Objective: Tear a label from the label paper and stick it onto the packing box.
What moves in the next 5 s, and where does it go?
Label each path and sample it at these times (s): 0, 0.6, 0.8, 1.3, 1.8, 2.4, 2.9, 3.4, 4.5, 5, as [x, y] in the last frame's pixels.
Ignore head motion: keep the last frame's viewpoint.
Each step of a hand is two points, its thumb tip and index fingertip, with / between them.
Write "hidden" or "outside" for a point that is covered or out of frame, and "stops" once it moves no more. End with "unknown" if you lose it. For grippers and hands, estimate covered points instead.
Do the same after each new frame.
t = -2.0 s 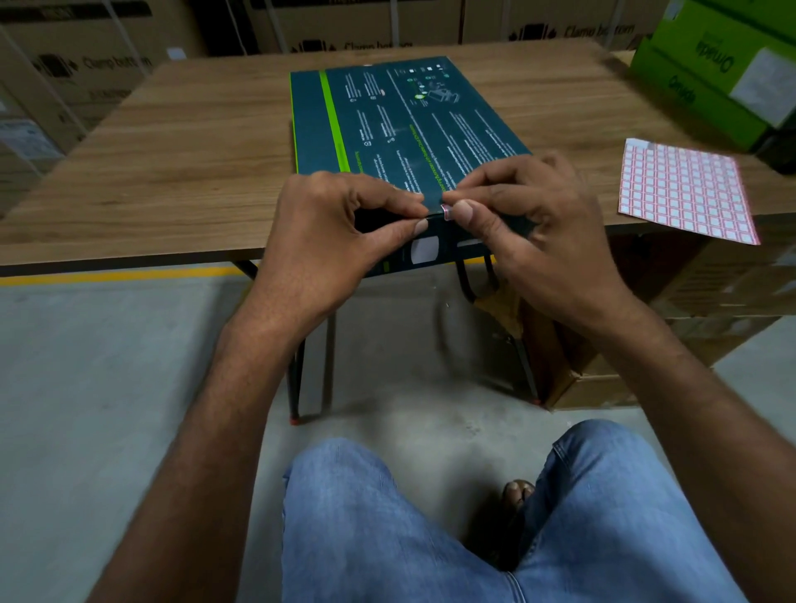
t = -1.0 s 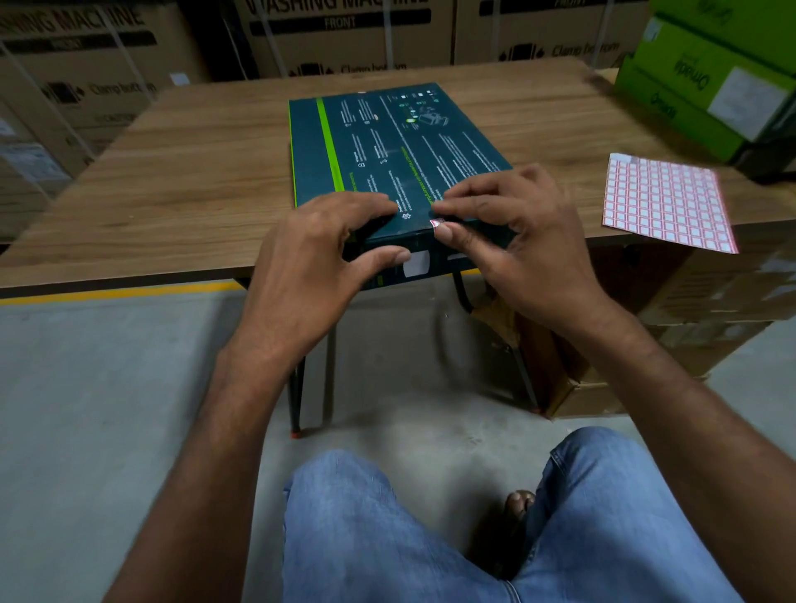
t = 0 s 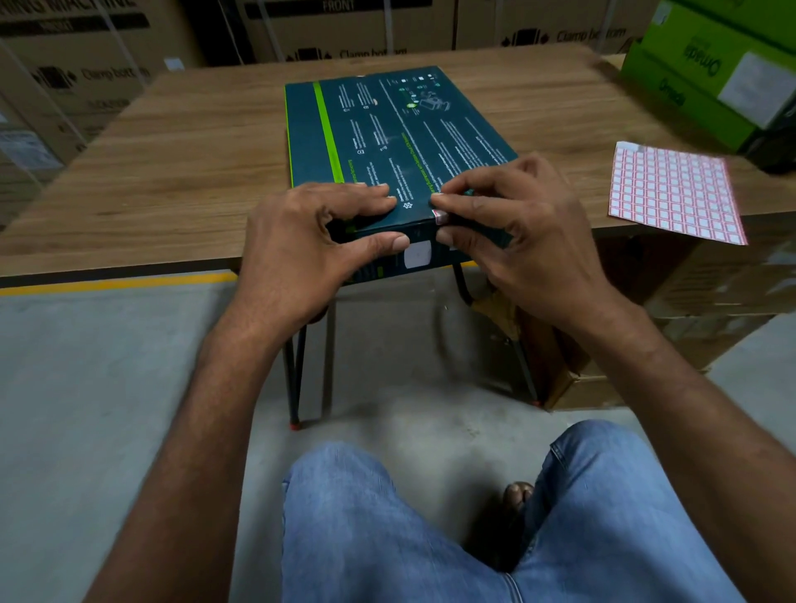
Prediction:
teal and green Omada box: [393, 157] [401, 157] [404, 157] [404, 155] [406, 179] [379, 143] [389, 125] outside outside outside
small red-bordered label: [440, 218] [441, 217] [441, 217] [441, 217] [445, 231] [442, 164] [439, 90] outside outside hidden
left hand: [405, 236]/[388, 194] [398, 226]/[386, 196] [405, 289]/[386, 198] [376, 282]/[366, 207] [358, 299]/[366, 218] [341, 251]/[332, 125] [315, 222]/[293, 81] [263, 43]/outside outside outside
right hand: [448, 224]/[441, 195] [488, 216]/[496, 174] [468, 256]/[484, 180] [449, 276]/[456, 187] [454, 244]/[454, 202] [452, 134]/[445, 109] [455, 216]/[496, 40] [475, 24]/outside outside outside

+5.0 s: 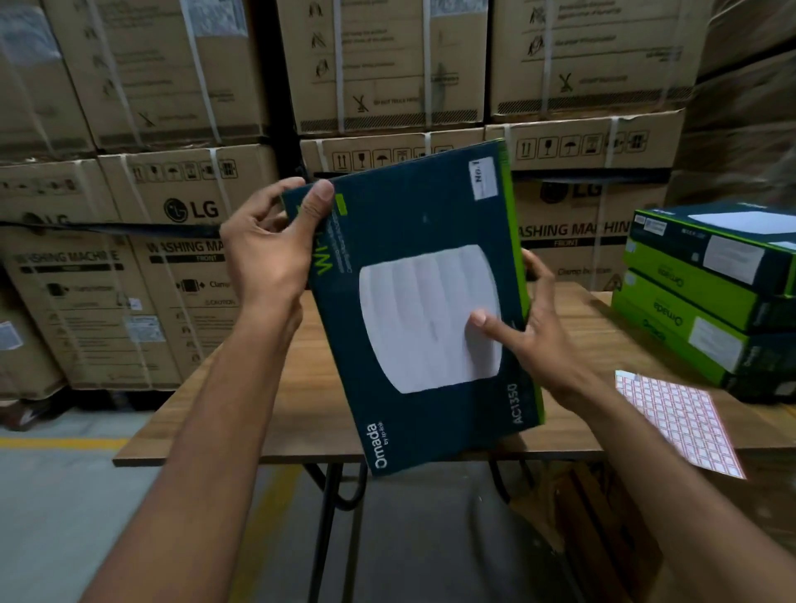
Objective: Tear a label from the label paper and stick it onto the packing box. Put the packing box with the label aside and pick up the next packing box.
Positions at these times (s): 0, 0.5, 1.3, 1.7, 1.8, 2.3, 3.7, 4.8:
teal and green Omada box: [417, 308] [430, 351] [384, 321] [357, 306] [351, 305] [345, 313] [328, 318] [328, 318]
teal and green Omada box: [721, 242] [721, 242] [721, 242] [721, 242] [721, 242] [721, 242] [721, 242] [769, 240]
left hand: [334, 182]/[307, 182] [349, 335]/[351, 324] [307, 300]/[327, 313] [294, 303]/[303, 300] [294, 307]/[299, 299] [286, 342]/[292, 328] [482, 324]/[484, 306] outside/[781, 235]
right hand: [467, 317]/[512, 251] [483, 307]/[474, 324] [439, 302]/[435, 312] [403, 299]/[401, 297] [396, 302]/[392, 298] [383, 321]/[381, 313] [552, 322]/[549, 312] outside

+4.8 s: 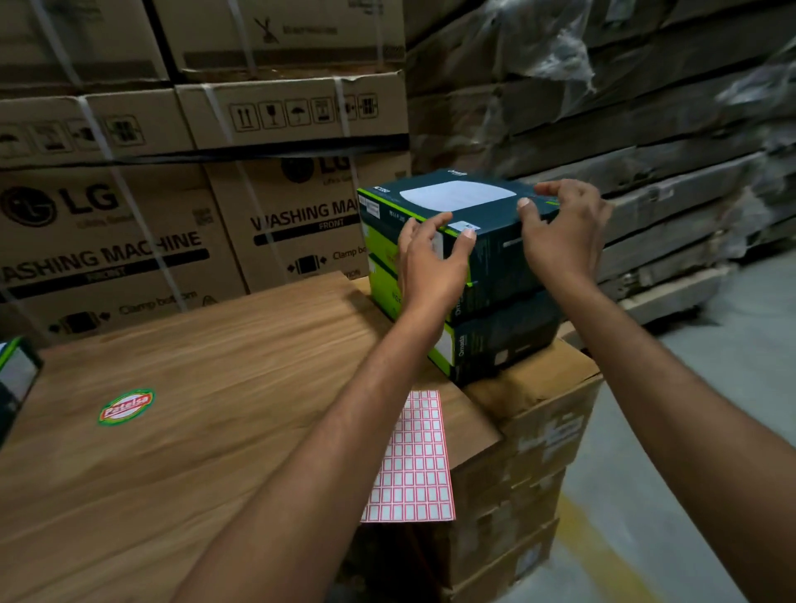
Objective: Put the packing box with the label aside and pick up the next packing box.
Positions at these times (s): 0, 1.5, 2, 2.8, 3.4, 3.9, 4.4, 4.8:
teal and green Omada box: [458, 218] [9, 216] outside outside outside outside outside [3, 588]
left hand: [470, 232]/[455, 217] outside outside outside outside outside outside outside
right hand: [527, 200]/[537, 190] [229, 288]/[204, 111] outside outside outside outside outside/[116, 563] [134, 526]/[153, 488]

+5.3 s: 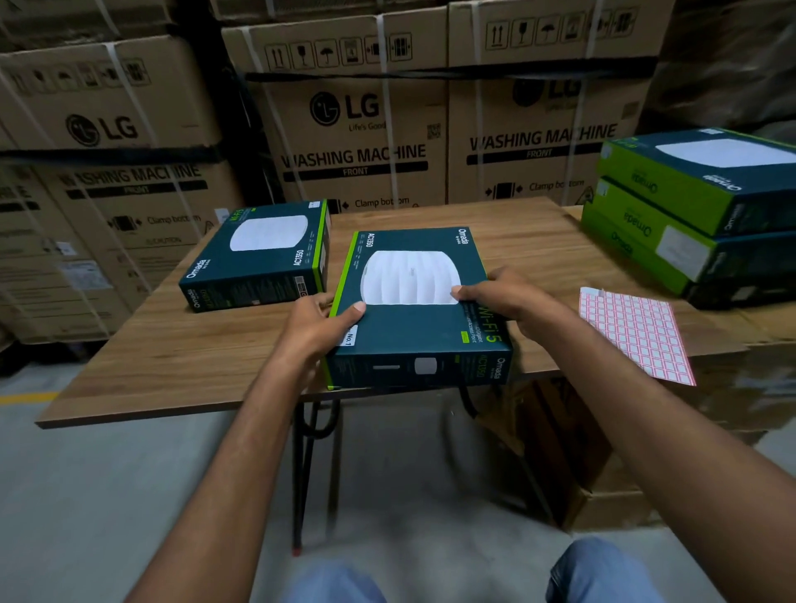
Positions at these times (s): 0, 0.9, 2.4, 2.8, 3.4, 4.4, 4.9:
teal and green Omada box: [414, 302] [399, 214] [418, 278] [411, 319] [418, 319] [418, 312] [423, 307]
left hand: [362, 311]/[348, 302] [366, 259]/[328, 225] [371, 314]/[349, 254] [379, 412]/[369, 356] [389, 382]/[389, 366] [408, 369]/[405, 353] [410, 364]/[408, 345]
right hand: [454, 293]/[467, 290] [460, 267]/[490, 199] [502, 329]/[480, 218] [476, 421]/[451, 346] [447, 384]/[445, 360] [448, 365]/[439, 347] [471, 359]/[458, 334]

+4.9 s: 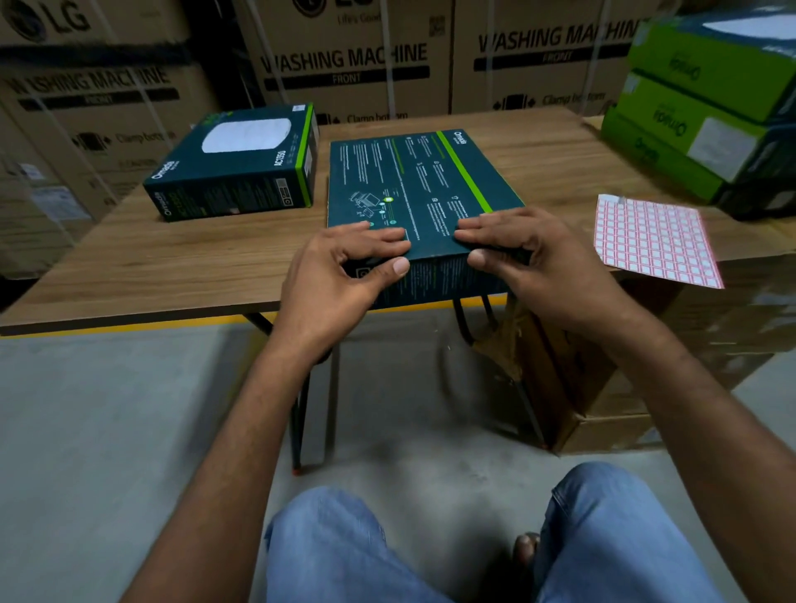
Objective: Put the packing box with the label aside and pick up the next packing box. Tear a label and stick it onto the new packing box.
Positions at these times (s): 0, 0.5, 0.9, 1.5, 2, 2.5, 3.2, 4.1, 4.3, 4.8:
small red-bordered label: hidden hidden hidden hidden hidden hidden hidden [653, 167] [668, 151] [666, 144]
left hand: [405, 260]/[403, 240] [410, 259]/[410, 233] [409, 248]/[413, 230] [544, 251]/[549, 239] [624, 257]/[626, 246] [634, 234]/[633, 226] [652, 224]/[638, 206] [646, 198]/[647, 170] [638, 168]/[654, 138] [533, 146]/[542, 145]
right hand: [474, 257]/[460, 228] [482, 262]/[470, 229] [488, 256]/[475, 228] [623, 254]/[618, 239] [711, 254]/[710, 232] [687, 212]/[676, 202] [620, 194]/[610, 191] [655, 164]/[652, 165] [671, 152]/[669, 146] [672, 165]/[657, 149]

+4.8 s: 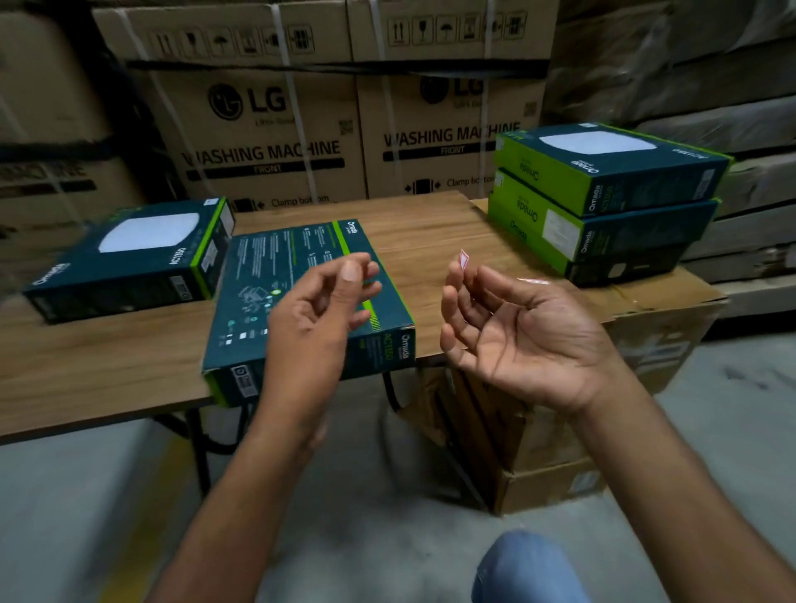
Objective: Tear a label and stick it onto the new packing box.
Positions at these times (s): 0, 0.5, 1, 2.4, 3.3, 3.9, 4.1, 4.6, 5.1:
small red-bordered label: [464, 260] [356, 299] [319, 348] [320, 351] [301, 356] [312, 345] stops
left hand: [353, 269]/[370, 262] [173, 304]/[246, 297] [278, 354]/[277, 331] [306, 350]/[305, 343] [289, 357]/[287, 342] stops
right hand: [472, 276]/[458, 264] [376, 310]/[352, 300] [329, 370]/[320, 345] [326, 369]/[321, 346] [305, 356]/[309, 351] [314, 353]/[323, 341] [316, 353]/[326, 340] [319, 351]/[323, 329] [316, 338]/[316, 329]

